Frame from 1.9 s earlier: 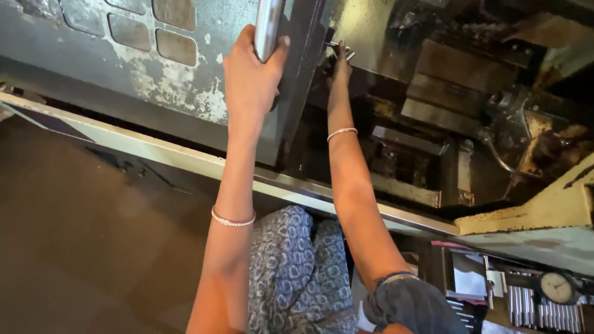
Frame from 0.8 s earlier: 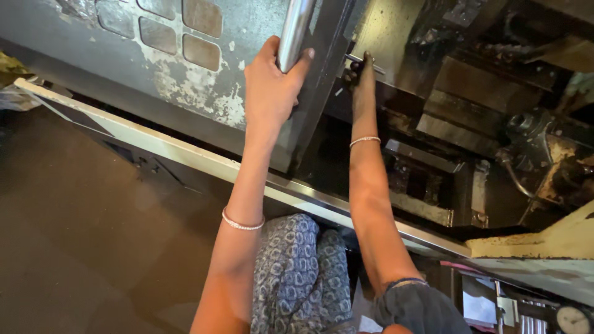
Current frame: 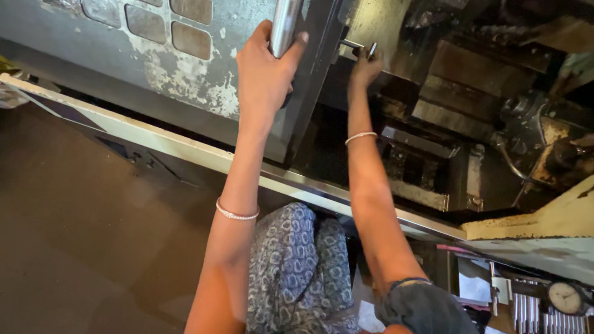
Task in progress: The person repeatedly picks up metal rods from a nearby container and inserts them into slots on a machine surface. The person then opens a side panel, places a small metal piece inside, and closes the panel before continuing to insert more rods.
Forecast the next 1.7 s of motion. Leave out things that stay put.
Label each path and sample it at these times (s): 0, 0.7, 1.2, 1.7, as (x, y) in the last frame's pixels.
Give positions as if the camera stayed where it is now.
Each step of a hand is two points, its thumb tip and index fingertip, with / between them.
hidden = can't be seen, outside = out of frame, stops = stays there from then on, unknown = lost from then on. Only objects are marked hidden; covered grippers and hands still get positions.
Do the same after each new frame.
grey sliding machine door: (176, 70) (201, 93) (227, 99) (221, 117)
shiny metal rod: (371, 52) (381, 76) (392, 80) (403, 89)
shiny metal rod: (353, 45) (363, 59) (374, 63) (386, 73)
left hand: (305, 33)/(289, 46) (321, 59)/(302, 68) (341, 67)/(320, 74) (352, 79)/(331, 85)
right hand: (365, 21)/(372, 21) (376, 44)/(382, 46) (385, 49)/(392, 50) (399, 47)/(409, 52)

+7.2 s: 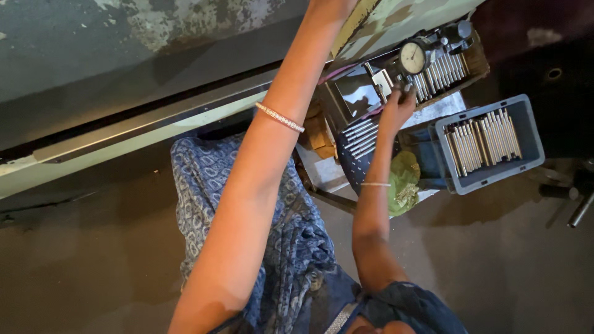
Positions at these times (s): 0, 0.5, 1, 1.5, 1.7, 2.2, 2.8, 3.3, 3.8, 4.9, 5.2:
shiny metal rod: (401, 85) (384, 81) (363, 130) (227, 176) (217, 185) (239, 163) (205, 200) (216, 200) (227, 206) (258, 170) (240, 169)
square slotted plate gauge: (382, 83) (377, 83) (335, 126) (224, 180) (207, 187) (229, 185) (212, 197) (217, 204) (216, 203) (230, 183) (220, 190)
dark curved snap gauge: hidden hidden hidden hidden hidden (218, 214) (200, 224) (198, 229) (197, 229) (159, 199) (179, 203)
right hand: (397, 77)/(399, 76) (372, 74)/(385, 75) (341, 128)/(344, 129) (224, 190)/(229, 182) (214, 197)/(221, 190) (237, 171)/(241, 182) (218, 207)/(217, 198) (230, 208)/(231, 215) (221, 222)/(218, 206) (243, 173)/(240, 176) (226, 174)/(230, 183)

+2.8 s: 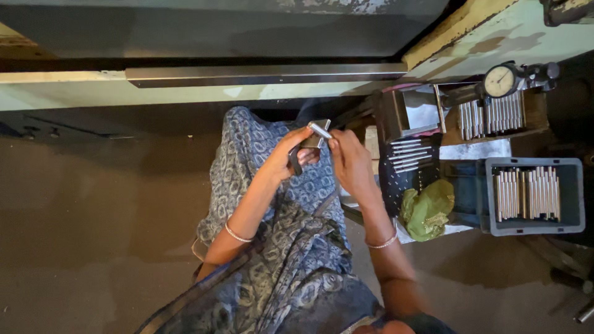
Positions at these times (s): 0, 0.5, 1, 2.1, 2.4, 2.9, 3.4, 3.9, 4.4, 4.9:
shiny metal rod: (321, 132) (319, 141) (321, 153) (358, 129) (347, 121) (320, 123) (319, 128) (318, 124) (356, 138) (323, 121)
square slotted plate gauge: (314, 139) (316, 146) (312, 147) (327, 134) (322, 135) (319, 129) (318, 127) (321, 129) (316, 124) (310, 135)
dark curved snap gauge: (294, 161) (291, 164) (288, 166) (271, 125) (283, 136) (300, 152) (298, 150) (301, 150) (300, 146) (297, 146)
left hand: (308, 129)/(315, 139) (314, 134)/(318, 151) (309, 139)/(310, 148) (255, 104)/(273, 116) (316, 123)/(323, 134) (309, 119)/(316, 134) (309, 113)/(315, 131) (316, 112)/(319, 133) (307, 110)/(311, 126) (288, 111)/(302, 120)
right hand: (333, 141)/(332, 134) (333, 150)/(326, 160) (312, 166)/(311, 151) (344, 127)/(338, 131) (333, 122)/(330, 133) (334, 137)/(338, 123) (332, 141)/(329, 131) (332, 137)/(328, 144) (329, 135)/(341, 147) (321, 129)/(326, 130)

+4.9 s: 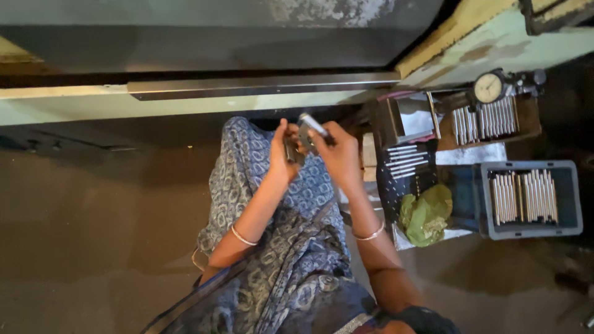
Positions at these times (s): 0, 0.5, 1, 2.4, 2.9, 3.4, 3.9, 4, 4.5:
shiny metal rod: (315, 126) (383, 115) (435, 114) (445, 104) (356, 128) (342, 135) (341, 140) stops
shiny metal rod: (433, 115) (433, 115) (433, 115) (433, 115) (433, 115) (433, 115) (445, 130) (449, 128) (431, 116)
square slotted plate gauge: (303, 141) (292, 149) (300, 149) (307, 142) (345, 144) (338, 148) (336, 153) stops
dark curved snap gauge: (291, 151) (291, 157) (301, 156) (308, 150) hidden hidden hidden hidden hidden
left hand: (281, 118)/(295, 127) (284, 122)/(291, 132) (294, 121)/(300, 130) (300, 113)/(308, 125) (355, 108)/(366, 120) (344, 113)/(352, 129) (344, 121)/(351, 136) stops
right hand: (313, 134)/(317, 135) (371, 121)/(368, 125) (418, 110)/(423, 108) (432, 98)/(440, 95) (374, 131)/(370, 129) (448, 119)/(467, 99) (437, 138)/(457, 138) (435, 138)/(448, 135) (424, 117)/(430, 113)

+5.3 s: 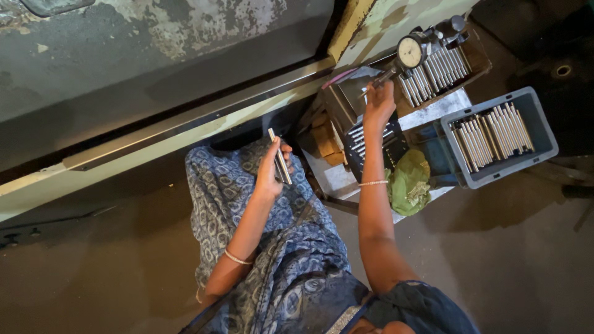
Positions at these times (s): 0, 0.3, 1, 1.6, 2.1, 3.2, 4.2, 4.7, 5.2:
shiny metal rod: (280, 156) (280, 154) (287, 153) (313, 131) (412, 93) (417, 90) stops
shiny metal rod: hidden hidden hidden hidden hidden (391, 146) (391, 146) (386, 147) (338, 148)
square slotted plate gauge: (279, 169) (279, 168) (284, 167) (299, 161) (295, 159) (327, 142) (387, 82) stops
left hand: (277, 134)/(289, 146) (276, 133)/(287, 145) (285, 130)/(299, 141) (301, 130)/(316, 130) (300, 136)/(307, 133) (326, 122)/(335, 115) (323, 132)/(328, 131) (330, 138)/(335, 136) (347, 151)/(346, 130)
right hand: (369, 83)/(375, 80) (370, 80)/(375, 74) (383, 80)/(381, 75) (323, 143)/(318, 139) (414, 97)/(414, 95) (337, 145)/(338, 137) (409, 86)/(411, 82) (382, 131)/(382, 147) (349, 125)/(345, 135)

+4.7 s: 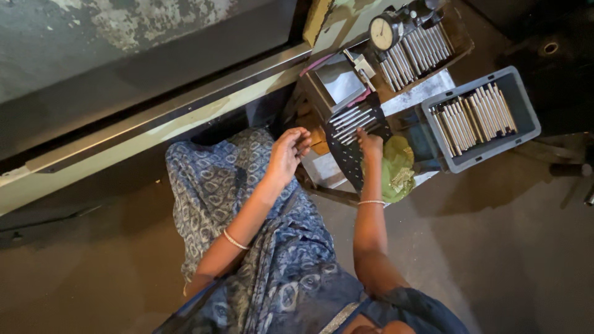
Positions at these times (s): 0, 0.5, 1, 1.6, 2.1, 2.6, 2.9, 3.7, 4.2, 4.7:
shiny metal rod: (360, 135) (304, 139) (251, 134) outside outside outside outside outside outside outside
left hand: (298, 129)/(304, 127) (312, 142)/(309, 120) (222, 142)/(235, 139) unknown
right hand: (356, 119)/(357, 136) (318, 114)/(315, 125) (267, 128)/(253, 131) outside outside outside outside outside outside outside

